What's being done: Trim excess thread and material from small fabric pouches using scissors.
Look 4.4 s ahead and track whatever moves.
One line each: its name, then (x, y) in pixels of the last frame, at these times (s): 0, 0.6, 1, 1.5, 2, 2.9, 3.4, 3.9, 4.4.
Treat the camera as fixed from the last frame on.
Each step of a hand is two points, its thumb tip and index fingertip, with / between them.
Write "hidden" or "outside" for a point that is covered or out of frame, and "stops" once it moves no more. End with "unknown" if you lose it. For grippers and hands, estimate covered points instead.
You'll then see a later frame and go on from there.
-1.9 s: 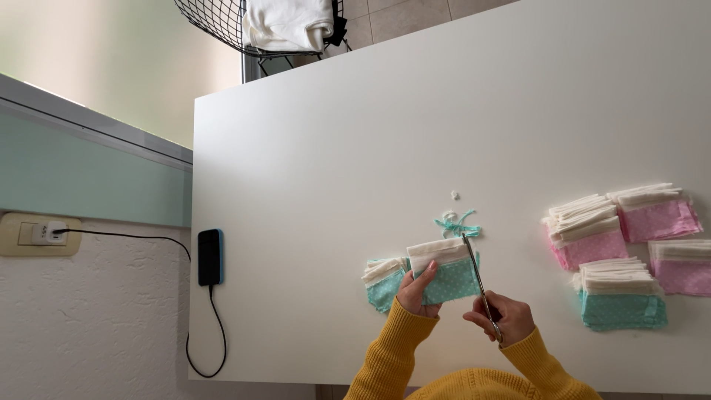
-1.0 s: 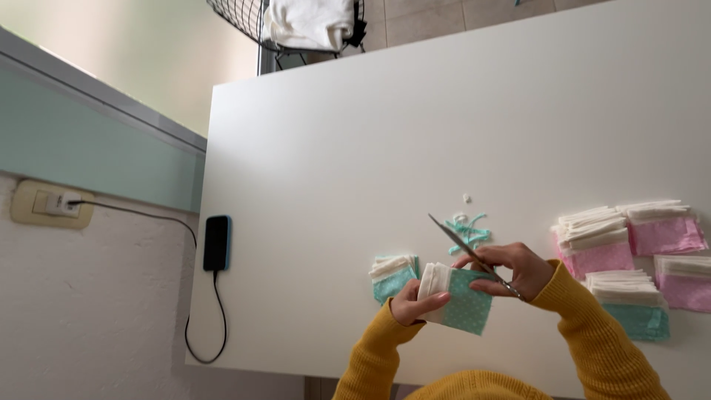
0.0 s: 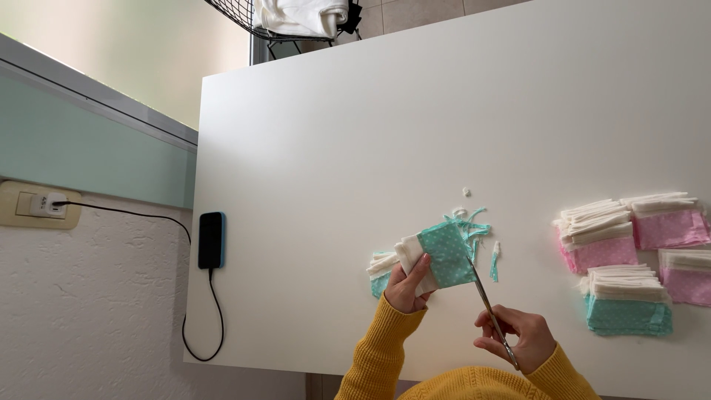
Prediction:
metal scissors: (490, 311) (492, 310) (490, 304) (489, 299) (489, 292) (504, 279) (550, 326) (652, 366) (638, 316)
teal dotted pouch with white band: (438, 257) (439, 259) (445, 267) (446, 269) (453, 275) (392, 280) (384, 278) stops
teal dotted pouch with white band: hidden hidden hidden hidden hidden hidden hidden (602, 285) (583, 301)
left hand: (423, 257)/(429, 259) (423, 259)/(431, 253) (429, 265)/(435, 266) (432, 267)/(438, 271) (440, 271)/(445, 276) (390, 275)/(387, 269) (515, 277)/(513, 271) (577, 281)/(578, 280) (578, 298)/(571, 290)
right hand: (476, 342)/(481, 325) (473, 337)/(488, 329) (475, 336)/(486, 323) (472, 328)/(486, 321) (474, 320)/(483, 306) (489, 295)/(487, 302) (524, 330)/(521, 325) (605, 358)/(618, 356) (594, 316)/(625, 320)

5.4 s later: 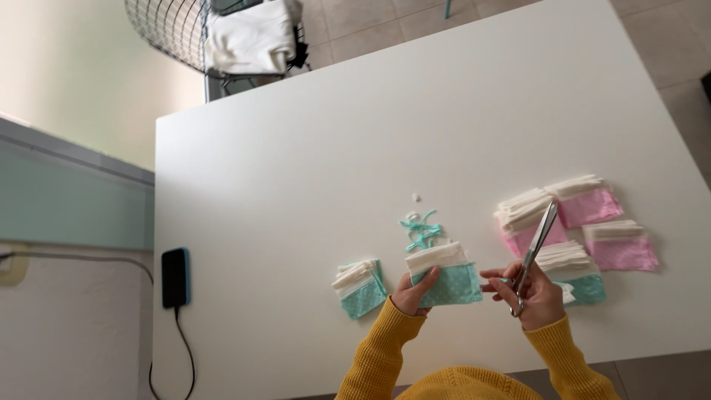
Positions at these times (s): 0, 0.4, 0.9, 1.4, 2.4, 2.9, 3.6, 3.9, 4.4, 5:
metal scissors: (531, 256) (476, 298) (456, 299) (459, 303) (455, 291) (457, 295) (453, 286) (453, 285) (441, 231) (456, 300)
teal dotted pouch with white band: (443, 276) (414, 265) (404, 259) (407, 261) (411, 265) (413, 268) (416, 272) (415, 270) (409, 257) (402, 272)
left hand: (435, 269)/(441, 271) (404, 264)/(409, 259) (397, 260)/(403, 260) (399, 261)/(404, 262) (403, 265)/(409, 262) (405, 267)/(409, 264) (409, 271)/(411, 269) (408, 268)/(410, 266) (392, 263)/(400, 253) (386, 273)/(395, 266)
right hand: (494, 285)/(503, 279) (466, 330)/(468, 313) (444, 334)/(452, 319) (445, 329)/(459, 323) (439, 318)/(450, 309) (441, 320)/(454, 316) (437, 312)/(451, 310) (439, 307)/(450, 307) (428, 258)/(431, 246) (442, 312)/(441, 292)

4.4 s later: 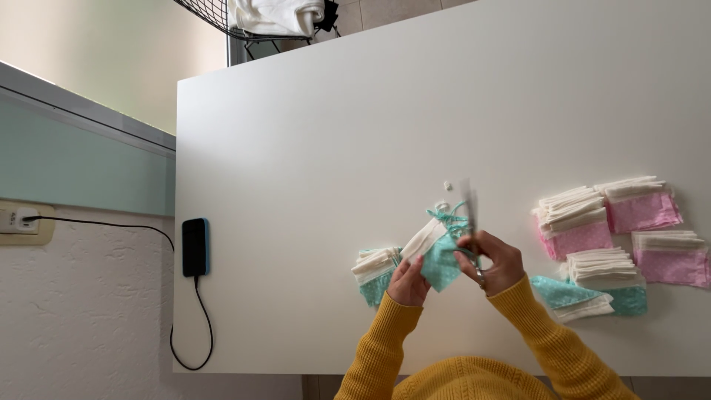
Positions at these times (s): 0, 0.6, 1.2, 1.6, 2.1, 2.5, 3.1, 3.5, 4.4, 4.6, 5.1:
metal scissors: (472, 231) (482, 303) (470, 313) (473, 310) (476, 310) (479, 313) (477, 324) (474, 302) (478, 295) (478, 290) (477, 287)
teal dotted pouch with white band: (434, 254) (425, 270) (424, 263) (426, 262) (426, 261) (424, 262) (419, 262) (430, 273) (440, 277) (444, 277) (411, 282)
left hand: (416, 259)/(425, 248) (409, 268)/(418, 262) (408, 264)/(417, 256) (408, 262)/(418, 254) (409, 262)/(421, 252) (405, 265)/(419, 256) (401, 265)/(412, 257) (411, 271)/(424, 262) (422, 274)/(433, 268) (427, 273)/(437, 269) (404, 278)/(408, 270)
right hand: (456, 258)/(460, 246) (466, 314)/(467, 294) (455, 339)/(462, 324) (457, 336)/(470, 328) (461, 335)/(474, 332) (468, 343)/(476, 332) (469, 355)/(474, 343) (458, 333)/(466, 321) (461, 322)/(469, 312) (460, 316)/(469, 307) (466, 308)/(472, 312)

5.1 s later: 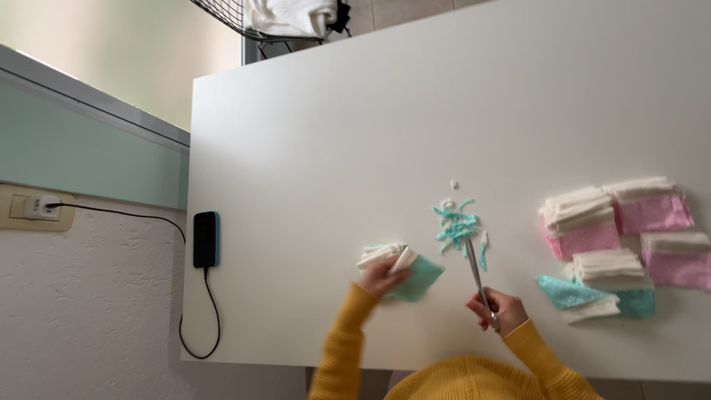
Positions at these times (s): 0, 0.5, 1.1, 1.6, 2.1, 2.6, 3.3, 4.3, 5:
metal scissors: (479, 282) (546, 322) (625, 318) (541, 305) (488, 323) (488, 310) (492, 311) (485, 297) (505, 253)
teal dotted pouch with white band: (413, 273) (381, 273) stops
teal dotted pouch with white band: (579, 298) (579, 298) (560, 289) (469, 285) (425, 283) (433, 273) (443, 280) (446, 283) (454, 286)
left hand: (406, 271)/(411, 263) (437, 251)/(429, 243) (519, 308)/(534, 302) (455, 280)/(462, 271) (413, 273)/(421, 263) (419, 268)/(426, 259) (425, 273)/(431, 263) (431, 276)/(439, 266) (466, 308)/(469, 275)
right hand: (468, 303)/(474, 307) (518, 334)/(524, 335) (568, 312)/(597, 309) (515, 330)/(525, 314) (475, 359)/(478, 339) (474, 343)/(479, 322) (475, 338)/(492, 330) (468, 323)/(482, 321) (478, 273)/(485, 257)

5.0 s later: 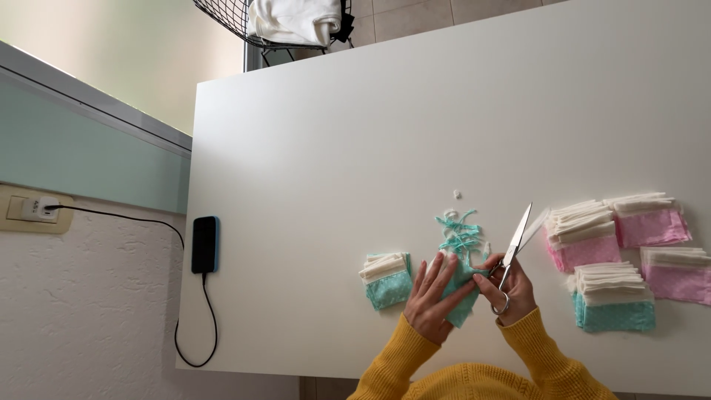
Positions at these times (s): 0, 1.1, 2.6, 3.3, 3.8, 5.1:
metal scissors: (508, 259) (496, 347) (495, 335) (492, 325) (493, 315) (503, 301)
teal dotted pouch with white band: (458, 291) (441, 283) (444, 291) (448, 292) (456, 297) (387, 285)
left hand: (469, 313)/(473, 280) (426, 272)/(432, 268) (430, 280)/(440, 267) (435, 284)/(443, 269) (445, 289)/(454, 276) (395, 279)/(395, 267)
right hand: (480, 278)/(487, 263) (487, 379)/(486, 354) (484, 367)/(495, 351) (479, 354)/(491, 345) (480, 348)/(488, 330) (487, 318)/(498, 313)

